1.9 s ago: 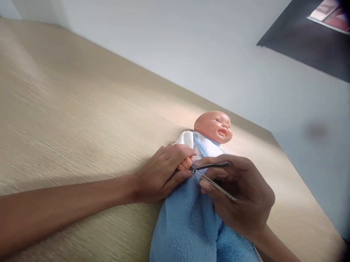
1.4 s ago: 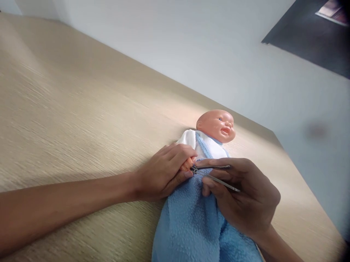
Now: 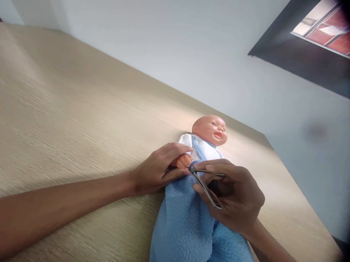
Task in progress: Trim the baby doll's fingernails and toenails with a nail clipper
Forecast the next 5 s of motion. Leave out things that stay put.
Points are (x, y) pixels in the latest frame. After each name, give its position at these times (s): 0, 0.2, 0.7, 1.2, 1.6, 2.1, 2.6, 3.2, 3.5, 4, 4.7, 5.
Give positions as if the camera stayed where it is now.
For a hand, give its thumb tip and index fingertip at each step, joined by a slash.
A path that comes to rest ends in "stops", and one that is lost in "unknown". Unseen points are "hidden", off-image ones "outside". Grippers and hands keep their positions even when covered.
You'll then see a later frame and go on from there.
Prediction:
metal nail clipper: (206, 184) (201, 184) (202, 180) (198, 184) (200, 181) (195, 190) (193, 189) (201, 173) (201, 174) (199, 178) (197, 181) (196, 180)
left hand: (190, 171)/(195, 152) (187, 168)/(193, 153) (187, 168)/(194, 154) (186, 167)/(194, 154) (187, 169)/(193, 155) (183, 169)/(196, 153) (182, 170)/(195, 154) (184, 168)/(195, 155) (182, 167)/(194, 155) stops
right hand: (197, 181)/(207, 169) (194, 181)/(201, 171) (192, 179)/(198, 172) (190, 182)/(197, 173) (192, 180)/(197, 174) (193, 181)/(190, 182) (189, 182)/(192, 178) (193, 173)/(202, 163) (192, 173)/(195, 163) (190, 175)/(196, 167) (189, 177)/(196, 169) (192, 177)/(194, 174)

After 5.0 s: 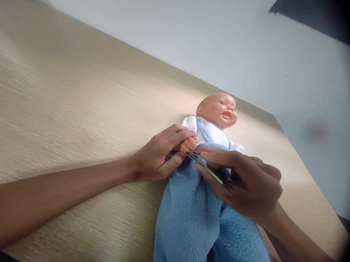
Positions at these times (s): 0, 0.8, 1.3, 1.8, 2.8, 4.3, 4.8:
metal nail clipper: (205, 165) hidden (322, 198) (338, 201) (315, 227) (297, 224) (324, 222)
left hand: (186, 151)/(202, 137) (194, 163)/(211, 143) (224, 167)/(234, 151) (249, 192)/(269, 185) (278, 183)/(290, 189) (282, 183)/(267, 186) (284, 184)/(267, 187)

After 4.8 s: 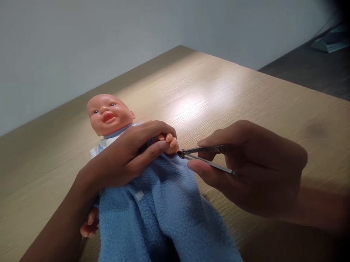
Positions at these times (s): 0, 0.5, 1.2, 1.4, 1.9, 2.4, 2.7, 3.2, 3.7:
metal nail clipper: (205, 156) (205, 150) (205, 145) (205, 160) (188, 180) (182, 181) (177, 182) (175, 176) (171, 174)
right hand: (183, 162)/(207, 156) (183, 160)/(208, 150) (180, 159)/(204, 147) (182, 174)/(207, 156) (179, 175)/(189, 173) unknown

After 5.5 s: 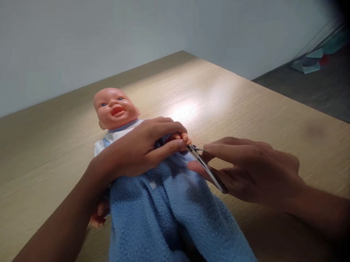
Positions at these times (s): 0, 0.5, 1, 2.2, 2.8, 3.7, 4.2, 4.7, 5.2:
metal nail clipper: (206, 166) hidden hidden (209, 153) (208, 132) (208, 148) stops

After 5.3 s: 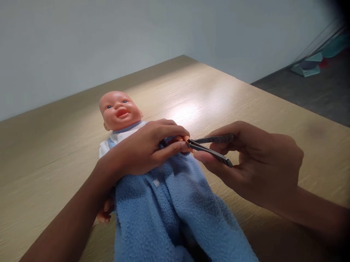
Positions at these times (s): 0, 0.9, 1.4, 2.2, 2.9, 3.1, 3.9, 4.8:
metal nail clipper: (210, 148) (213, 143) (207, 150) (209, 126) (198, 119) (194, 122) (190, 125) (192, 128)
left hand: (189, 144)/(192, 146) (192, 148)/(194, 148) (191, 150)/(195, 147) (192, 148)/(193, 154) (191, 141)/(191, 151) (191, 141)/(193, 151) (191, 144)/(192, 152) (188, 144)/(190, 151)
right hand: (190, 148)/(209, 144) (191, 141)/(211, 147) (190, 151)/(204, 152) (204, 133)/(200, 122) (198, 126)/(195, 122) (196, 123)/(195, 123) (190, 123)/(184, 128) (181, 137)/(187, 133)

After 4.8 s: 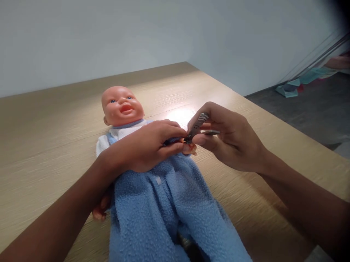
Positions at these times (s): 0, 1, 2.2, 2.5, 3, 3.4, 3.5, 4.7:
metal nail clipper: (199, 130) (219, 108) hidden hidden hidden outside outside hidden
left hand: (191, 145)/(191, 152) (185, 154)/(190, 151) outside outside outside outside outside outside
right hand: (189, 137)/(194, 135) (217, 99)/(219, 110) unknown

